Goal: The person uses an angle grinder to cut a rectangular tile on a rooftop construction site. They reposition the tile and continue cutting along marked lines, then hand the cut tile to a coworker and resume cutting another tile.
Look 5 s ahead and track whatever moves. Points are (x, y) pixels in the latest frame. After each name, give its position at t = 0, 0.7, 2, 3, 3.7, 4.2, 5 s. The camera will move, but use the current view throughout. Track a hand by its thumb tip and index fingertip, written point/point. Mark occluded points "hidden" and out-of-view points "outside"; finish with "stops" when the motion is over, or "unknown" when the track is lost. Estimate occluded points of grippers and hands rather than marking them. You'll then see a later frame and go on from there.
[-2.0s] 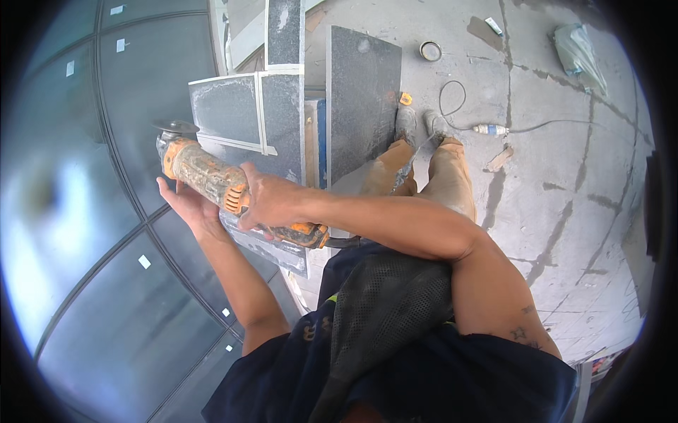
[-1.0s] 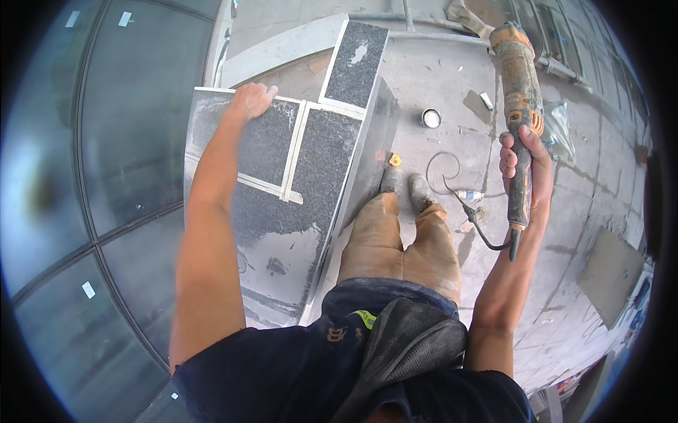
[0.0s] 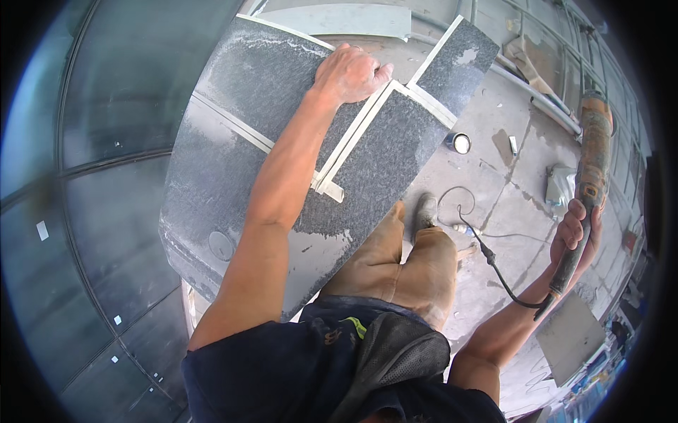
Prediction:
orange angle grinder: (591, 188) (602, 195) (616, 171) (472, 207) (335, 248) (328, 240) (329, 241)
left hand: (387, 68)/(363, 78) (385, 72)/(359, 83) (375, 91)/(353, 95) (216, 169)/(261, 134) (260, 188)/(274, 183) (258, 181)/(273, 177) (258, 181)/(276, 177)
right hand: (597, 207)/(579, 192) (608, 219)/(594, 210) (624, 194)/(607, 175) (471, 283)/(467, 180) (341, 283)/(341, 237) (336, 275)/(341, 235) (340, 275)/(344, 234)

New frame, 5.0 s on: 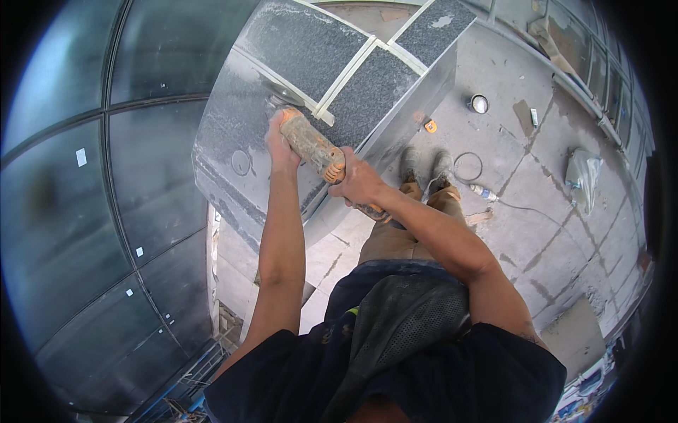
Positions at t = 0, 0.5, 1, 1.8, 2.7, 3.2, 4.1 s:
orange angle grinder: (328, 164) (327, 163) (313, 153) (315, 156) (307, 150) stops
left hand: (274, 112)/(291, 111) (275, 109)/(292, 110) (270, 100)/(285, 101) stops
right hand: (332, 190)/(341, 158) (328, 190)/(339, 160) (311, 180)/(327, 153) (310, 182)/(327, 157) (300, 174)/(319, 150) stops

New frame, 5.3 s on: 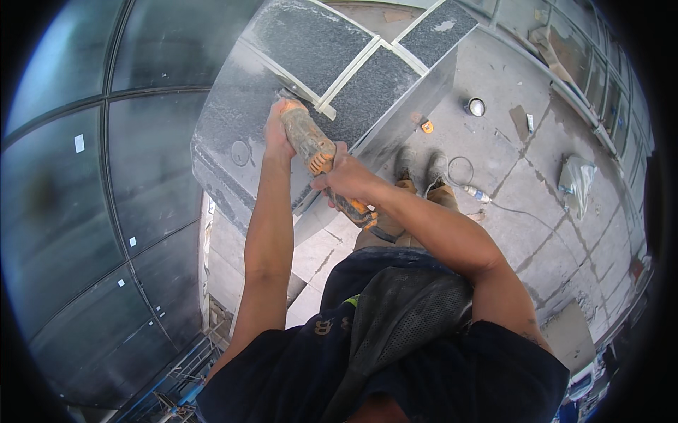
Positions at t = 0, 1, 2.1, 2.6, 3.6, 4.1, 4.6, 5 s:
right hand: (313, 183)/(330, 160) (314, 182)/(331, 160) (306, 170)/(323, 151) (317, 183)/(333, 161) (312, 178)/(329, 158) (306, 174)/(324, 152) (316, 187)/(332, 165) (307, 175)/(325, 155)

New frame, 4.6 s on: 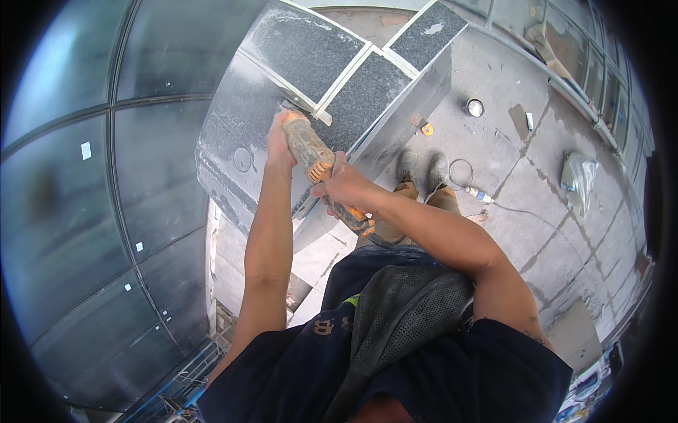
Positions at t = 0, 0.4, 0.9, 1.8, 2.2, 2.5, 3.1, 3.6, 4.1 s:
right hand: (313, 190)/(329, 169) (305, 179)/(322, 159) (306, 178)/(323, 159) (309, 184)/(326, 164) (307, 182)/(324, 161) (314, 189)/(330, 168) (312, 185)/(328, 163) (318, 188)/(332, 166) (325, 195)/(337, 170)

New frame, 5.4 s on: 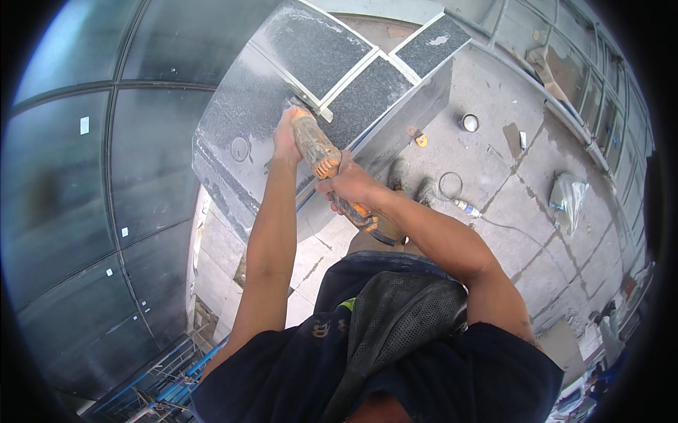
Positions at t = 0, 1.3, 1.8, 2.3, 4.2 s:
right hand: (318, 185)/(332, 166) (317, 186)/(332, 167) (310, 173)/(326, 157) (314, 184)/(330, 166) (312, 180)/(329, 163)

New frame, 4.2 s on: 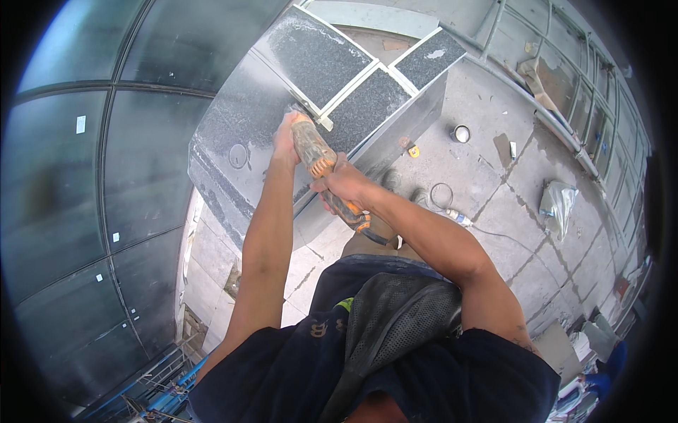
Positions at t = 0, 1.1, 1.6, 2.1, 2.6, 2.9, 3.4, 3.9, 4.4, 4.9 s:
orange angle grinder: (320, 164) (323, 162) (325, 160) (324, 161) (325, 161) (325, 159) (328, 166) (326, 160) (329, 166) (293, 147)
left hand: (294, 112)/(304, 118) (293, 110)/(305, 116) (294, 110)/(307, 117) (295, 110)/(307, 116) (295, 110)/(307, 116) (295, 109)/(307, 115) (299, 113)/(309, 119) (297, 110)/(308, 116) (299, 114)/(310, 120) (243, 92)/(261, 93)
right hand: (313, 183)/(329, 167) (316, 182)/(330, 166) (316, 182)/(331, 166) (315, 182)/(331, 167) (317, 183)/(332, 166) (316, 181)/(331, 164) (320, 189)/(336, 171) (317, 182)/(332, 166) (321, 190)/(336, 172) (290, 177)/(302, 147)

